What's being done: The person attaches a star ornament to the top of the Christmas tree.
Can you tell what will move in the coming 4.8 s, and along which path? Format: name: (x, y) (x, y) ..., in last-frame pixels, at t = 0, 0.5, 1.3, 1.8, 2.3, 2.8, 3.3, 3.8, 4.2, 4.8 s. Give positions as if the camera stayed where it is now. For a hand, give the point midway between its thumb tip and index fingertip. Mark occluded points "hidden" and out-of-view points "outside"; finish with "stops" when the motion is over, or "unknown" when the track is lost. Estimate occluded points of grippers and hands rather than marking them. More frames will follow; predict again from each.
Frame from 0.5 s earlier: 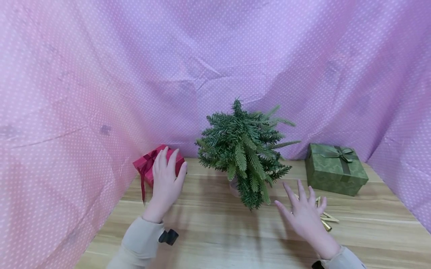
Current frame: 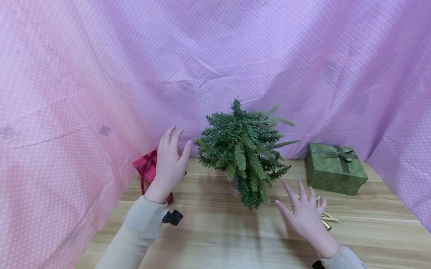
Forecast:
left hand: (184, 135) (200, 112) (222, 102) (228, 105) (233, 110) (235, 112) stops
right hand: (281, 193) (284, 194) (289, 196) (298, 196) (304, 198) (307, 204) stops

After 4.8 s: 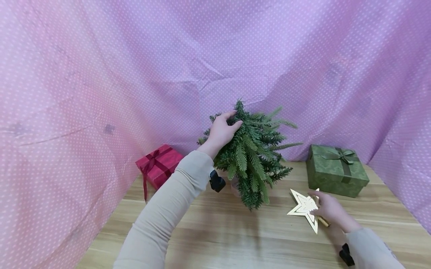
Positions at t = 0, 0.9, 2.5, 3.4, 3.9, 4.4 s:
gold star tree topper: (306, 207) (304, 208) (313, 194) (322, 179) (324, 167) (323, 148)
right hand: (310, 206) (311, 206) (321, 195) (331, 179) (334, 167) (332, 148)

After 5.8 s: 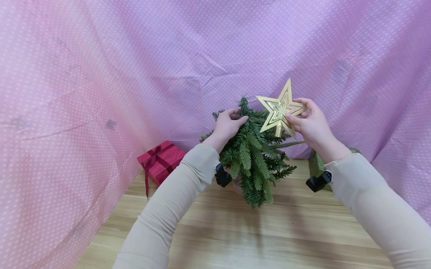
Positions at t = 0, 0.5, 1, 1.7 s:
gold star tree topper: (281, 109) (278, 94) (273, 82) (260, 68)
right hand: (288, 107) (283, 91) (279, 81) (267, 65)

